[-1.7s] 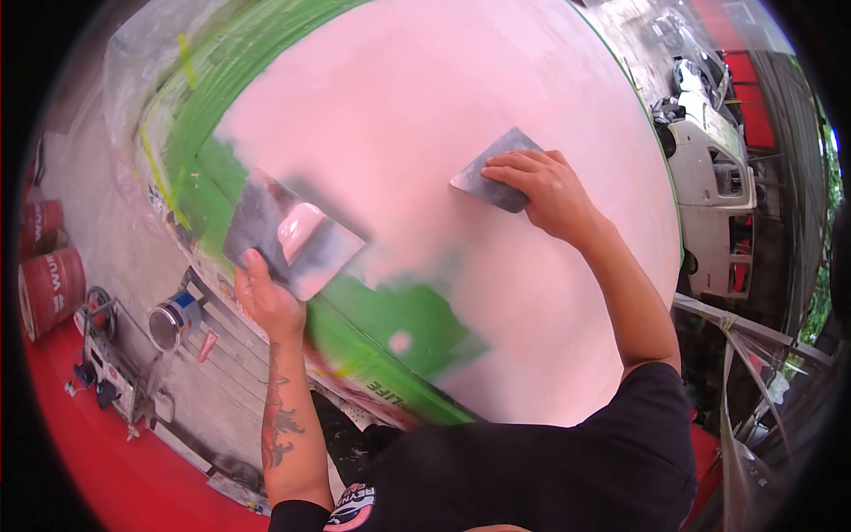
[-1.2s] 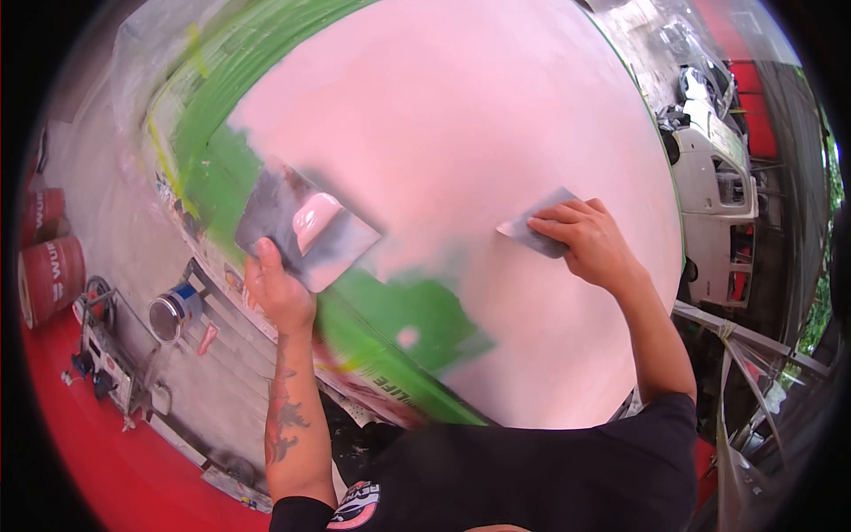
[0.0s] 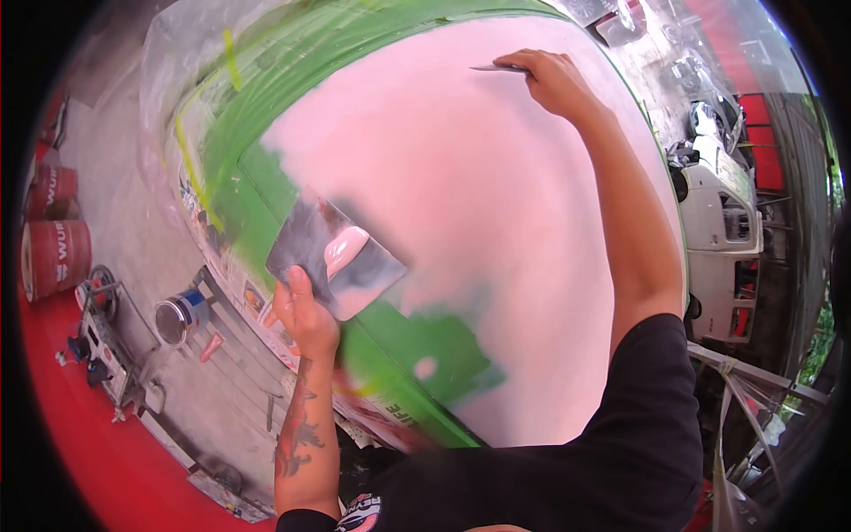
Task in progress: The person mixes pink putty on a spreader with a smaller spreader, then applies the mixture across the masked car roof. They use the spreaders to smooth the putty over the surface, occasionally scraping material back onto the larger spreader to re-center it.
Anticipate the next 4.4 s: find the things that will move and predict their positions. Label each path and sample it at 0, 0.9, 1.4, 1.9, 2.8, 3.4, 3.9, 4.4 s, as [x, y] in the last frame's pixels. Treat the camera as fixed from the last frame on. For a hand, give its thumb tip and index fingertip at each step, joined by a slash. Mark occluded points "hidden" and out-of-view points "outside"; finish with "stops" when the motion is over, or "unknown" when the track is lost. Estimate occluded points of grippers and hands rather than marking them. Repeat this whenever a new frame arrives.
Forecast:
small metal spreader: [503, 68] [455, 51] [445, 29] [438, 35] [495, 94] [540, 152] [564, 199] [579, 240]
right hand: [537, 74]/[502, 63] [484, 46]/[458, 46] [474, 26]/[444, 26] [461, 30]/[441, 30] [542, 108]/[497, 94] [579, 176]/[535, 155] [593, 225]/[555, 203] [604, 269]/[570, 244]

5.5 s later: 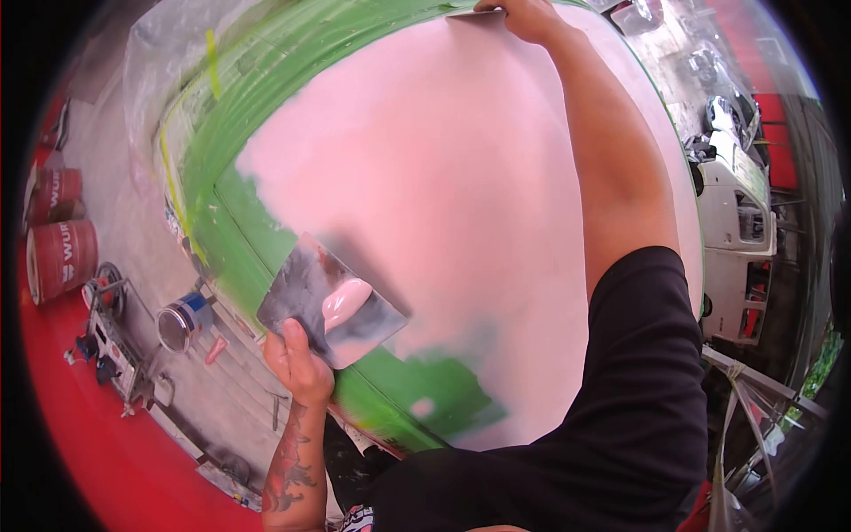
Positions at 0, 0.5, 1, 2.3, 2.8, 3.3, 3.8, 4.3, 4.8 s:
large metal spreader: [330, 302] [329, 302] [330, 301] [303, 299] [330, 314] [335, 322] [341, 314] stops
small metal spreader: [476, 13] [514, 50] [577, 127] [374, 407] [563, 134] [516, 23] [640, 193] [683, 160] [431, 63]
left hand: [284, 323]/[296, 293] [282, 322]/[297, 296] [280, 319]/[294, 292] [267, 318]/[291, 285] [281, 321]/[302, 289] [296, 333]/[310, 298] [291, 326]/[305, 294] stops
right hand: [509, 16]/[480, 11] [560, 62]/[511, 44] [617, 155]/[571, 130] [381, 435]/[339, 439] [586, 168]/[544, 120] [552, 33]/[526, 18] [662, 214]/[635, 196] [686, 188]/[685, 152] [474, 63]/[427, 52]

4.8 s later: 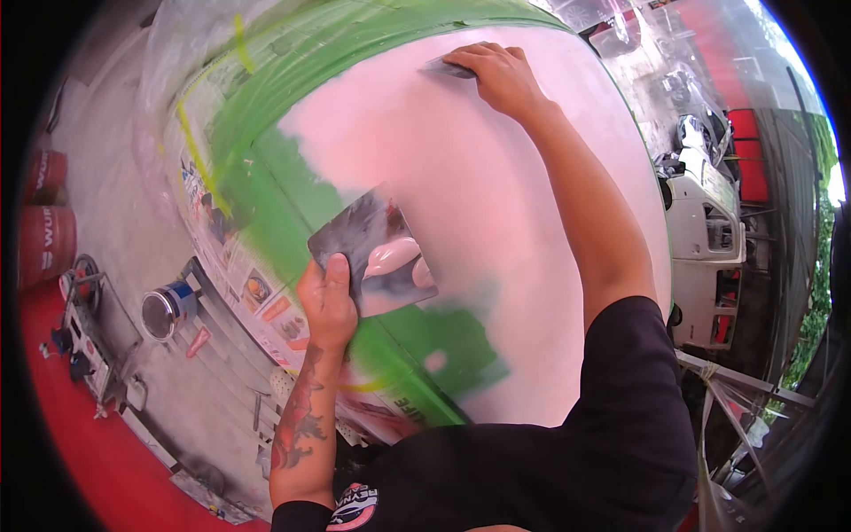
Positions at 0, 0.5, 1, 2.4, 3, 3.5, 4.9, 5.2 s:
large metal spreader: [374, 253] [372, 253] [371, 251] [374, 252] [374, 254] [374, 250] [350, 509] [347, 531]
small metal spreader: [452, 66] [455, 91] [529, 208] [462, 88] [553, 229] [590, 304] [410, 516] outside
left hand: [333, 259]/[345, 236] [332, 257]/[344, 234] [329, 255]/[340, 236] [332, 256]/[344, 239] [331, 257]/[341, 236] [333, 252]/[346, 234] [325, 515]/[344, 485] outside/[337, 510]
right hand: [486, 70]/[450, 58] [494, 96]/[453, 87] [553, 227]/[517, 213] [507, 94]/[460, 83] [575, 250]/[541, 233] [607, 322]/[581, 307] [418, 526]/[388, 522] outside

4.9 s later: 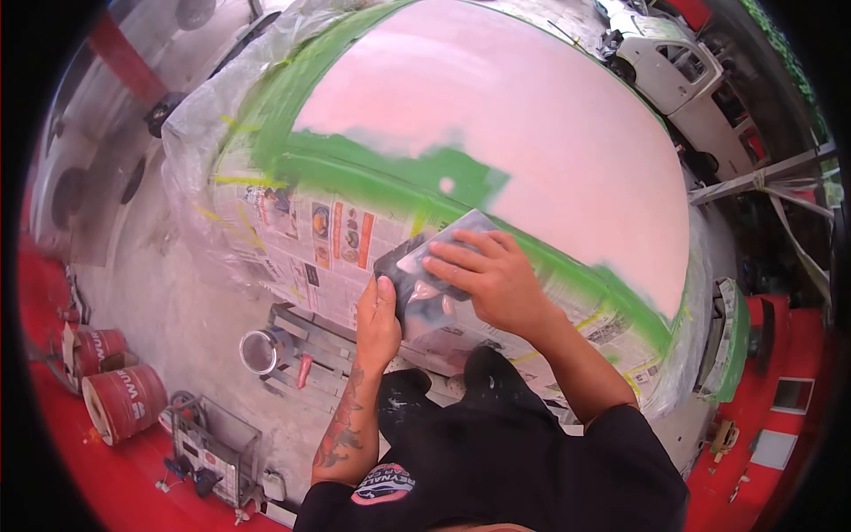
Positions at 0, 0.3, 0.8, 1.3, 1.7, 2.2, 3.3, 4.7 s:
large metal spreader: [416, 286] [403, 268] [495, 296] [615, 372] [598, 337] [469, 229] [308, 161] [313, 157]
small metal spreader: [455, 246] [457, 305] [577, 353] [678, 413] [685, 347] [541, 219] [374, 121] [398, 131]
left hand: [389, 280]/[405, 269] [368, 270]/[390, 255] [460, 285]/[494, 267] [590, 381]/[589, 354] [574, 339]/[572, 323] [442, 218]/[455, 221] [286, 183]/[292, 174] [287, 173]/[296, 166]
right hand: [479, 273]/[438, 256] [482, 338]/[435, 333] [574, 395]/[568, 380] [671, 429]/[680, 408] [684, 372]/[677, 348] [561, 239]/[533, 213] [394, 115]/[372, 124] [419, 126]/[394, 136]

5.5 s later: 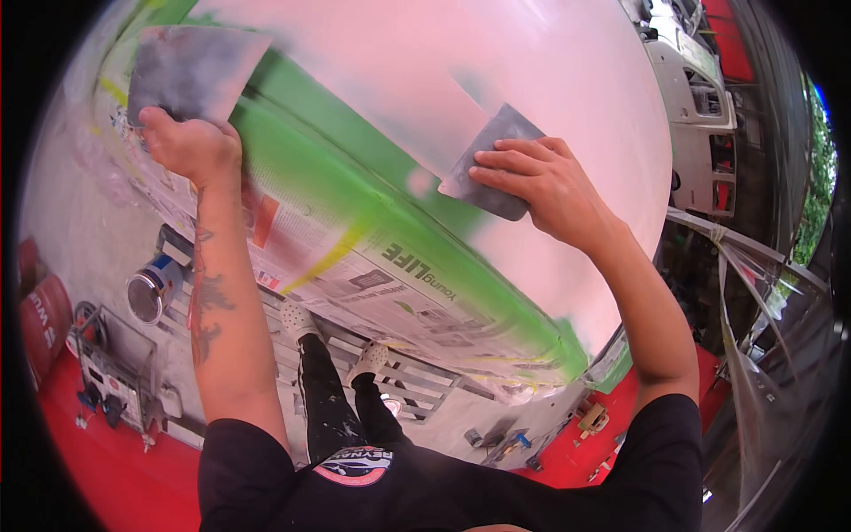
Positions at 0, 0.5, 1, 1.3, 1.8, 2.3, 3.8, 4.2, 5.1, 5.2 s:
large metal spreader: [195, 74] [194, 74] [174, 82] [174, 81] [176, 81] [181, 76] [174, 79] [173, 85] [181, 73] [183, 72]
small metal spreader: [495, 164] [547, 217] [311, 61] [327, 84] [329, 79] [412, 144] [310, 26] [293, 59] [511, 227] [532, 248]
left hand: [142, 114]/[164, 96] [141, 113]/[162, 94] [129, 129]/[151, 95] [129, 135]/[153, 99] [129, 129]/[165, 100] [131, 116]/[155, 94] [131, 126]/[149, 93] [133, 130]/[148, 94] [134, 113]/[156, 89] [137, 112]/[165, 91]
right hand: [531, 188]/[481, 173] [567, 239]/[529, 220] [343, 69]/[301, 66] [354, 90]/[314, 89] [364, 88]/[319, 86] [442, 171]/[395, 156] [360, 15]/[299, 21] [321, 63]/[282, 77] [532, 261]/[488, 246] [552, 276]/[511, 262]

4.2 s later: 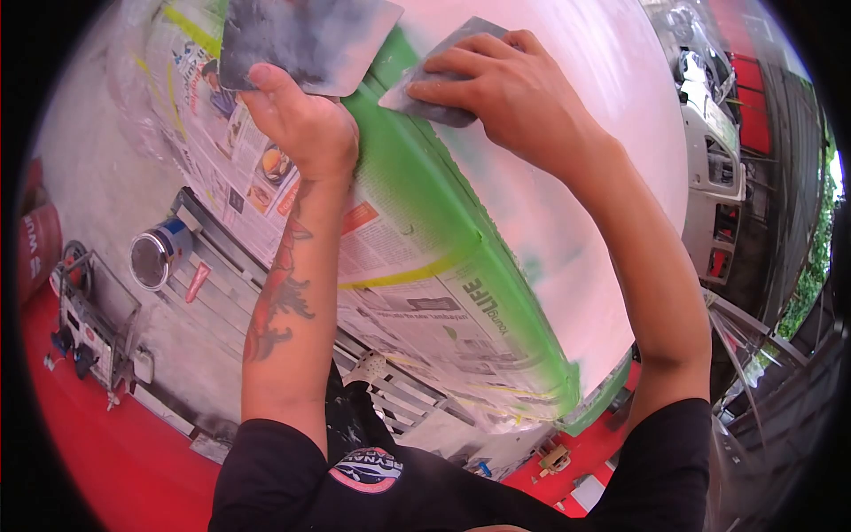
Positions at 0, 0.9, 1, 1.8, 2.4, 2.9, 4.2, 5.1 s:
large metal spreader: [303, 43] [313, 33] [314, 33] [308, 37] [313, 34] [312, 29] [317, 36] [315, 28]
small metal spreader: [445, 76] [568, 281] [579, 301] [438, 21] [530, 191] [567, 281] [514, 122] [588, 286]
left hand: [245, 74]/[258, 39] [251, 54]/[271, 37] [253, 53]/[279, 45] [249, 68]/[260, 43] [253, 58]/[266, 37] [258, 53]/[271, 34] [256, 57]/[271, 41] [258, 53]/[276, 26]
right hand: [474, 94]/[428, 89] [577, 312]/[549, 294] [589, 327]/[562, 310] [494, 26]/[449, 17] [560, 219]/[516, 199] [582, 306]/[551, 291] [554, 146]/[505, 132] [602, 312]/[576, 295]

